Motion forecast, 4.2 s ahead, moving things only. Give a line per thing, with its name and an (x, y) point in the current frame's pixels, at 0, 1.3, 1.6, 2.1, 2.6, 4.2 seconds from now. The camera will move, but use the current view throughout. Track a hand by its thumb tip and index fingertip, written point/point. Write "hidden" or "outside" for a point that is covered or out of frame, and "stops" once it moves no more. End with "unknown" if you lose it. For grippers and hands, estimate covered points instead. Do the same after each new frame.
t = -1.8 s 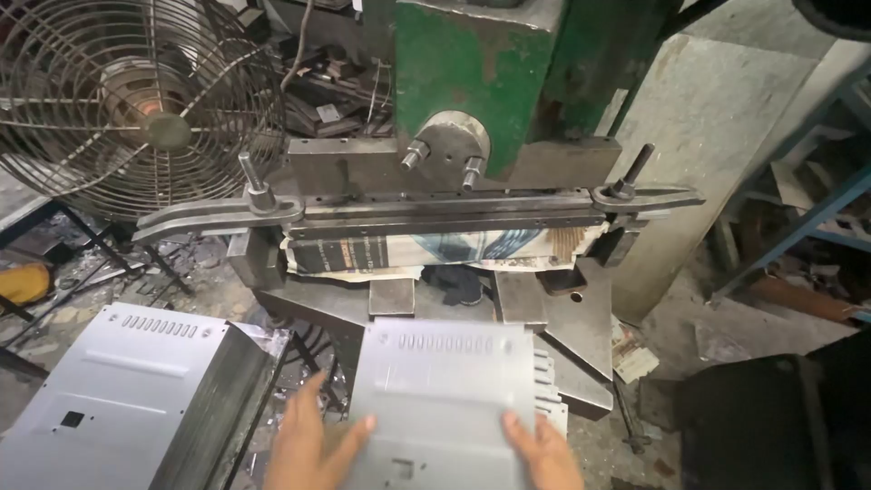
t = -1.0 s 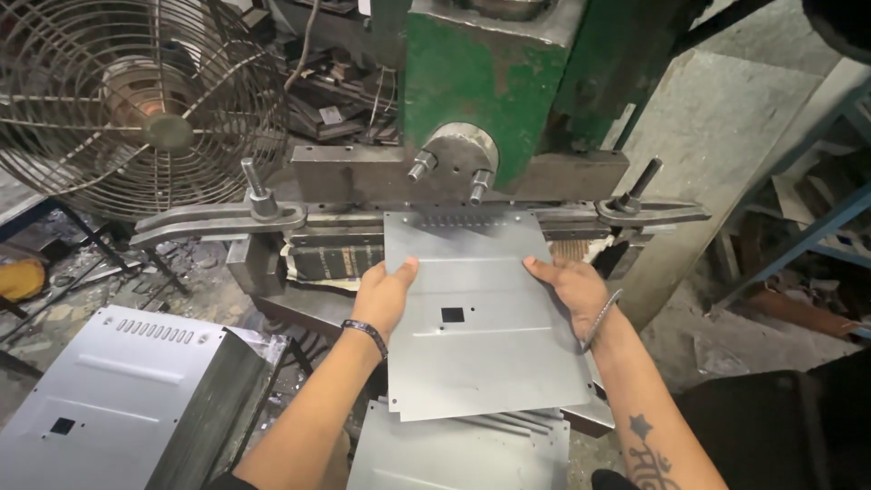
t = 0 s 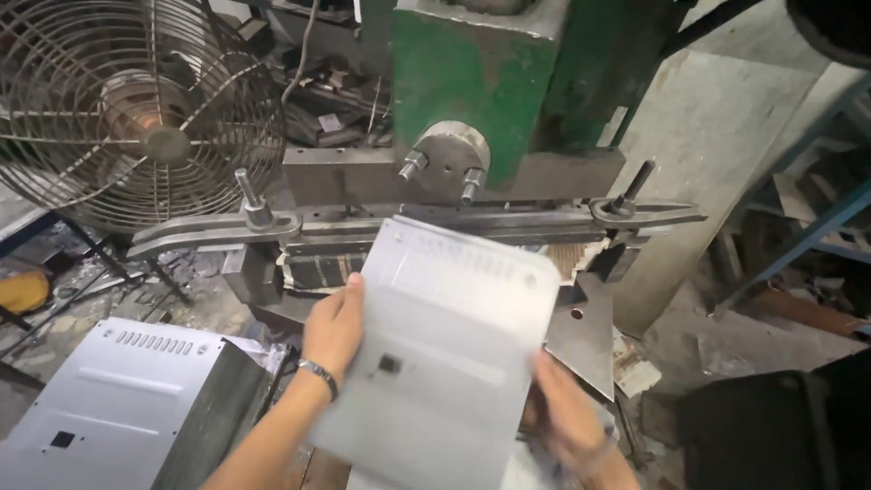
grey vented metal panel: (438, 361) (466, 319) (473, 319) (473, 323) (464, 367) outside
left hand: (357, 278)/(359, 300) (395, 287)/(394, 288) (395, 286)/(399, 287) (394, 291)/(405, 291) (388, 360)/(390, 354) (170, 460)/(88, 416)
right hand: (528, 350)/(507, 334) (543, 314)/(523, 316) (542, 315)/(525, 318) (538, 317)/(521, 319) (547, 382)/(538, 373) unknown

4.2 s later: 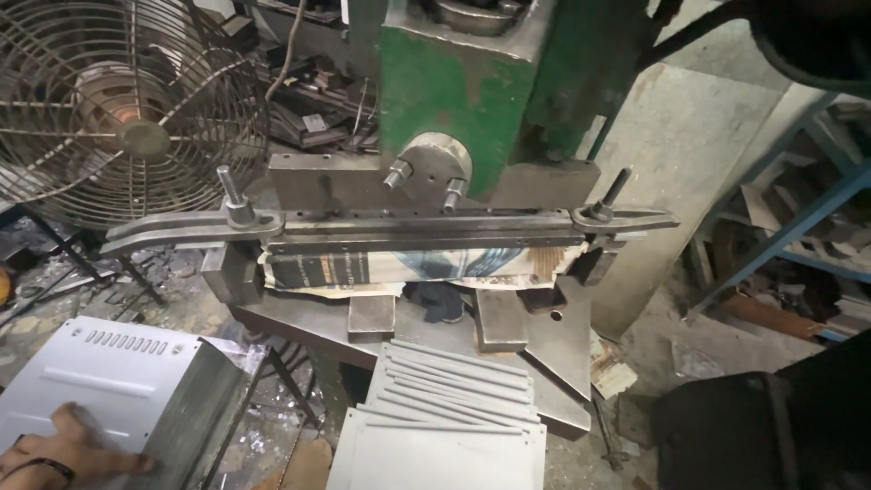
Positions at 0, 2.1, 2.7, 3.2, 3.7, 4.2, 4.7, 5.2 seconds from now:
grey vented metal panel: (79, 406) (207, 437) (433, 378) (462, 317) (459, 323) (426, 394) (393, 376) (460, 314)
left hand: (147, 459)/(59, 413) outside/(180, 411) (363, 336)/(337, 322) (387, 274)/(408, 282) (388, 289)/(394, 298) (366, 269)/(363, 307) (472, 342)/(464, 305) (401, 285)/(389, 292)

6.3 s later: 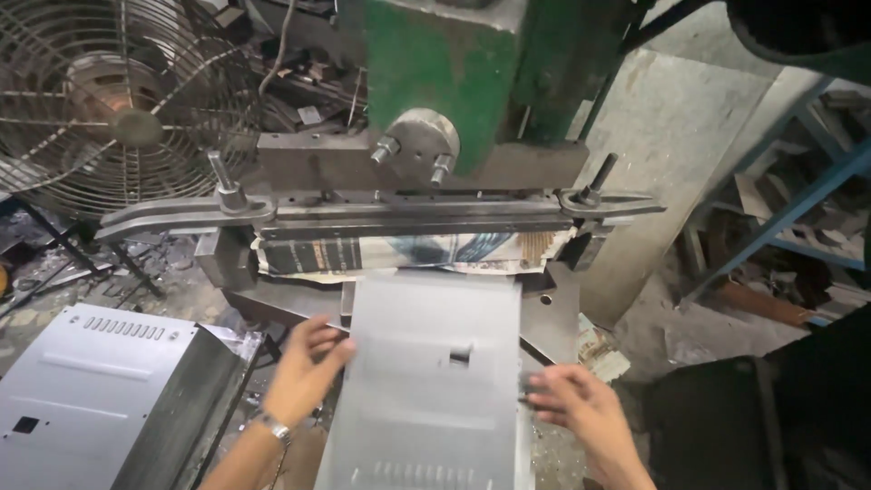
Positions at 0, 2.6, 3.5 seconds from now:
stack of grey metal panels: hidden (471, 423) (451, 383)
left hand: (356, 354)/(336, 323) (365, 427)/(347, 373) (384, 394)/(371, 340)

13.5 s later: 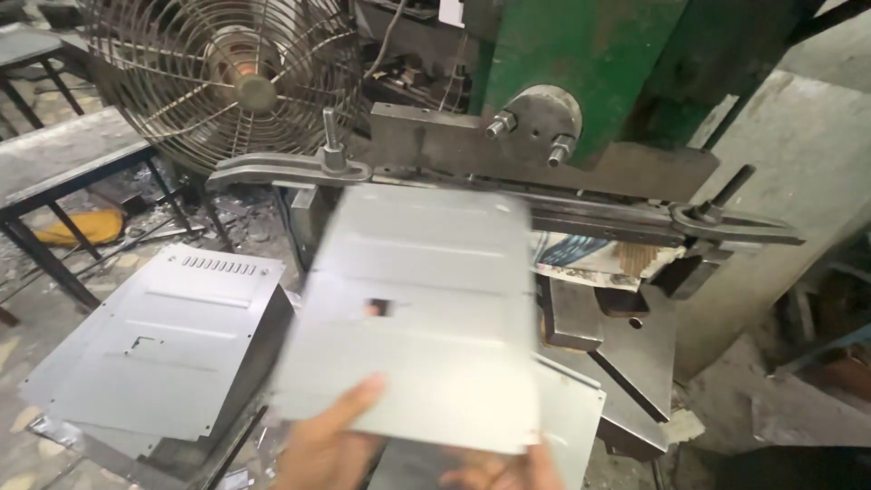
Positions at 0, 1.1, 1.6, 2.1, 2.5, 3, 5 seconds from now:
grey vented metal panel: (415, 313) (528, 291) (531, 292) (553, 369) (440, 420) (537, 304) (489, 447)
left hand: (369, 389)/(358, 339) (521, 348)/(516, 328) (523, 348)/(520, 327) (503, 409)/(499, 367) (387, 274)/(432, 297) (463, 288)/(476, 269) (278, 293)/(277, 292)

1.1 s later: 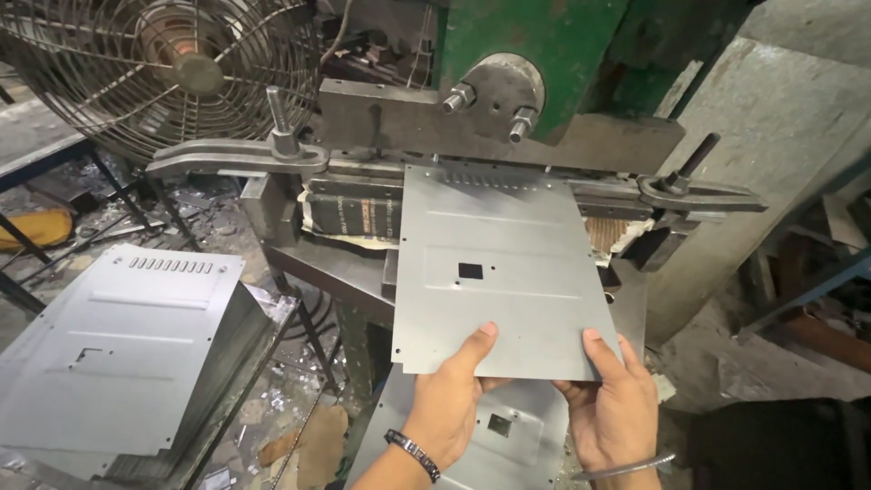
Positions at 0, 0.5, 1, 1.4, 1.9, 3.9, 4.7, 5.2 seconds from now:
grey vented metal panel: (497, 269) (500, 270) (524, 346) (412, 404) (505, 281) (461, 428) stops
grey vented metal panel: (120, 351) (120, 351) (120, 351) (120, 351) (120, 351) (120, 351) (99, 401) (487, 285)
left hand: (489, 327)/(485, 307) (491, 327)/(489, 306) (471, 390)/(468, 348) (348, 258)/(398, 280) (429, 269)/(442, 249) (239, 284)/(239, 282) (111, 423)/(101, 397) (403, 290)/(420, 290)
right hand: (595, 333)/(584, 321) (598, 333)/(586, 322) (685, 391)/(625, 372) (561, 425)/(538, 407) (566, 344)/(560, 325) unknown

